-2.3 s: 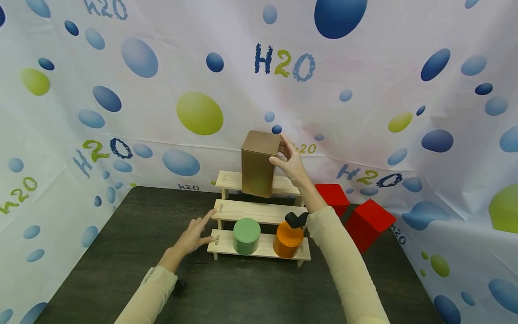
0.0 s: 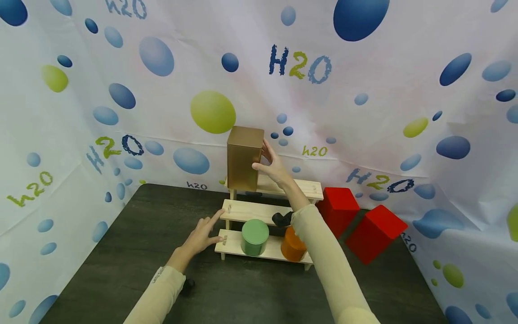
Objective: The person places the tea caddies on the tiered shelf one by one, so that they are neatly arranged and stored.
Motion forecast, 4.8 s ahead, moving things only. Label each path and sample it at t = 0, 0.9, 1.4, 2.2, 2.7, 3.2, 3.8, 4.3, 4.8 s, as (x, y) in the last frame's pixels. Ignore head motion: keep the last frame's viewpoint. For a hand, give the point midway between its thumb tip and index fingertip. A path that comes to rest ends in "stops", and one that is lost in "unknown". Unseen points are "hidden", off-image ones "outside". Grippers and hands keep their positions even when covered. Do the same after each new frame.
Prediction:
right hand: (257, 148) (258, 150) (258, 157) (260, 159) (282, 166) (300, 180) (316, 194) (326, 202) (334, 208)

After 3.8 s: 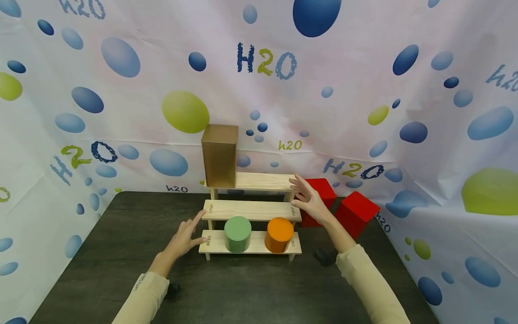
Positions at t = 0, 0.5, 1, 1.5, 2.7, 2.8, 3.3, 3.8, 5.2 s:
right hand: (293, 187) (303, 194) (311, 199) (328, 202) (370, 208) (371, 209) (370, 211) (370, 212) (377, 201)

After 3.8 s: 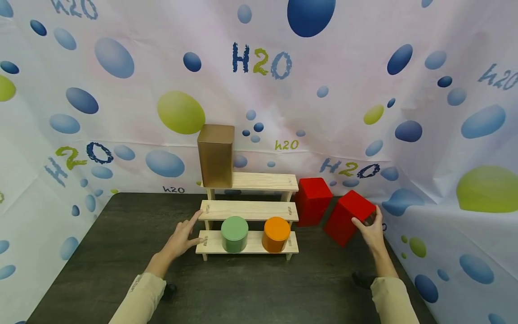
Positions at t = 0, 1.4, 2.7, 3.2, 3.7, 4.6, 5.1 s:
red rectangular tea caddy: (349, 218) (349, 209) (326, 198) (314, 190) (302, 180) (287, 172) (278, 168)
right hand: (367, 211) (373, 200) (356, 182) (343, 172) (327, 163) (309, 157) (300, 152)

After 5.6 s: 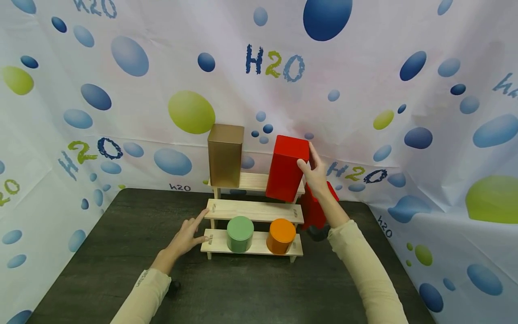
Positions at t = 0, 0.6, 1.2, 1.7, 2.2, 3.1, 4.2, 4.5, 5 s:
red rectangular tea caddy: (287, 168) (280, 165) (273, 163) (270, 162) (266, 160) (263, 159) stops
right hand: (303, 150) (295, 146) (288, 144) (284, 145) (280, 143) (276, 142) (273, 139) (274, 139) (277, 141)

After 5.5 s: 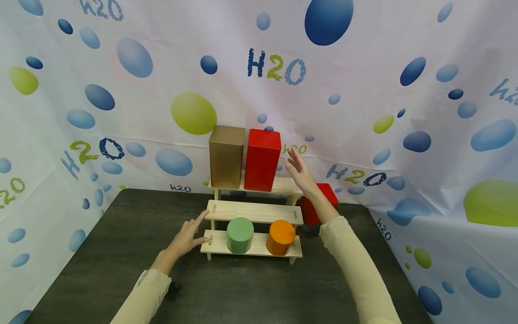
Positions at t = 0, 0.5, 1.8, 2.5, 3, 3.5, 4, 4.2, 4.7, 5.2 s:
right hand: (289, 156) (302, 167) (329, 189) (330, 194) (329, 198) (326, 199) (329, 199) (332, 202) stops

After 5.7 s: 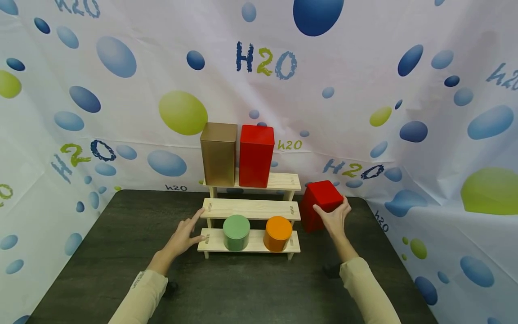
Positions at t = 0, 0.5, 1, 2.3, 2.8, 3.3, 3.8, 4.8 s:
red rectangular tea caddy: (320, 206) (320, 206) (320, 205) (328, 199) (328, 193) (329, 185) (319, 175) (301, 172)
right hand: (329, 201) (333, 200) (332, 199) (346, 188) (346, 181) (349, 172) (339, 160) (319, 155)

